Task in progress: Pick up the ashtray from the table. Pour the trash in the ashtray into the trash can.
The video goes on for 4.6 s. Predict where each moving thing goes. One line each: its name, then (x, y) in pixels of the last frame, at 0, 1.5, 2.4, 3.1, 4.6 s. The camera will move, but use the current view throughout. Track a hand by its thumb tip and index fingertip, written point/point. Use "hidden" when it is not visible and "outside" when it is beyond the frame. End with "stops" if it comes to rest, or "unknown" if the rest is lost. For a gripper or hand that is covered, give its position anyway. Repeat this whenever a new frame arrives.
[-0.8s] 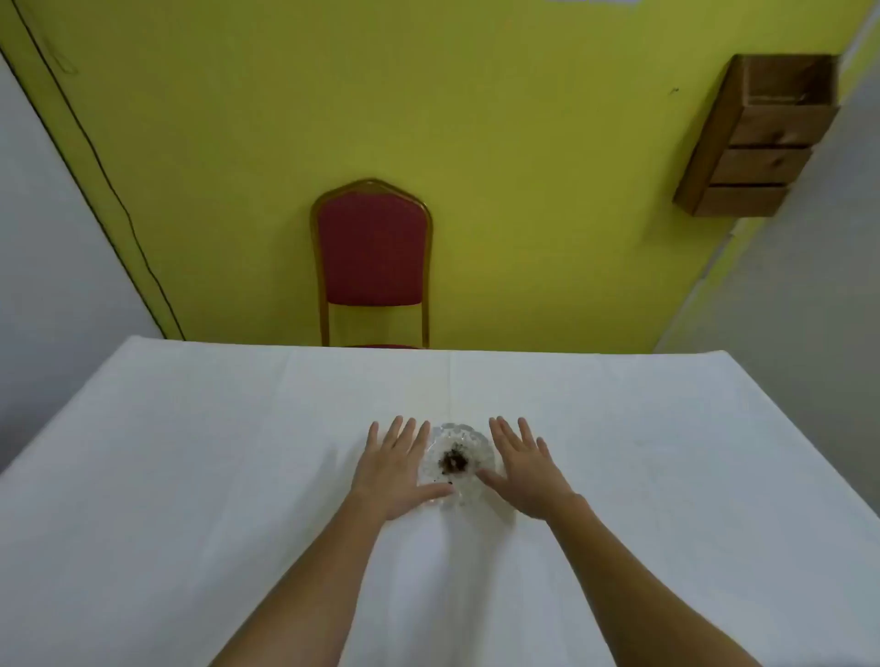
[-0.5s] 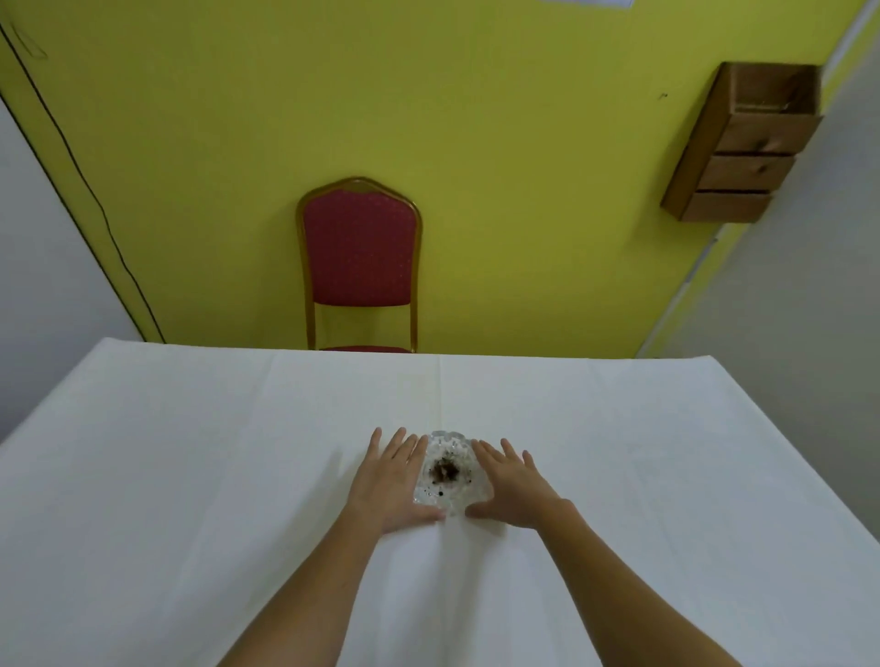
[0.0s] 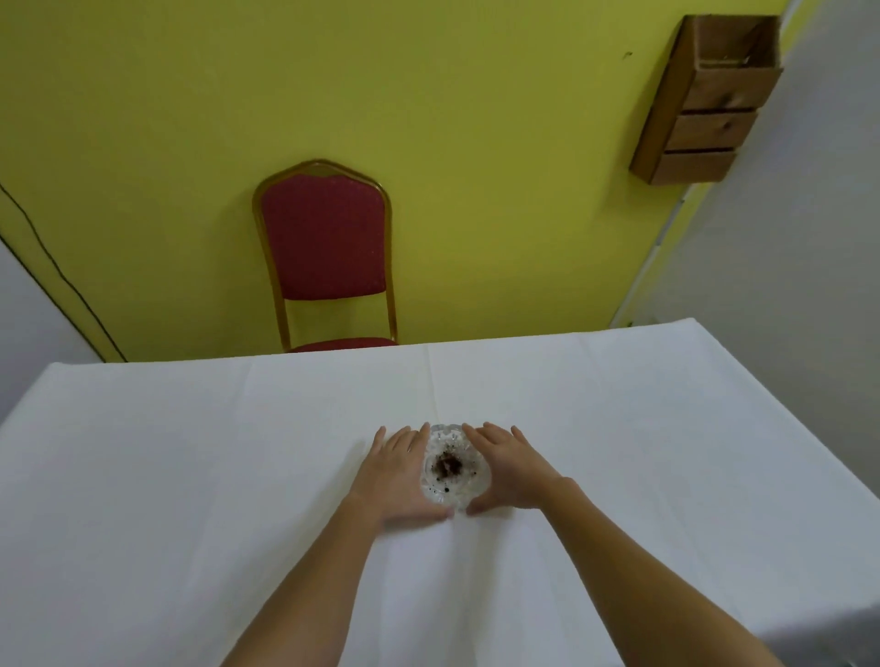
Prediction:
clear glass ashtray: (452, 468) outside outside outside outside
left hand: (456, 509)/(426, 420) outside outside outside outside
right hand: (463, 510)/(464, 420) outside outside outside outside

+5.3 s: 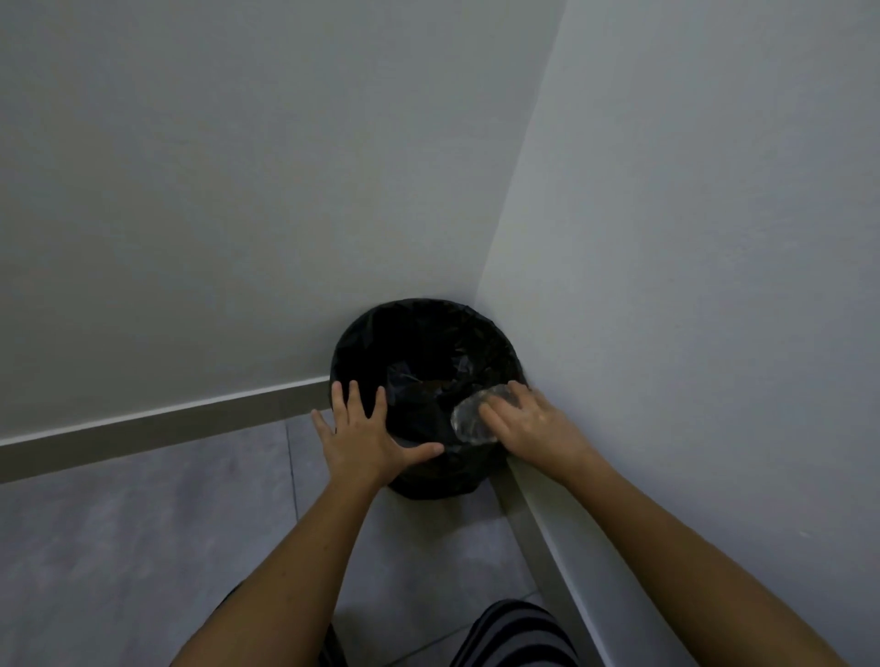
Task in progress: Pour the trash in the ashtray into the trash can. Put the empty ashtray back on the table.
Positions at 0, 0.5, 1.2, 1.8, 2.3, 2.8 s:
clear glass ashtray: (484, 414) (481, 398) (490, 356) hidden hidden hidden
left hand: (441, 446)/(380, 382) (443, 445)/(379, 383) (475, 425)/(424, 322) unknown
right hand: (500, 417)/(494, 410) (505, 405)/(495, 399) (503, 346)/(505, 335) unknown

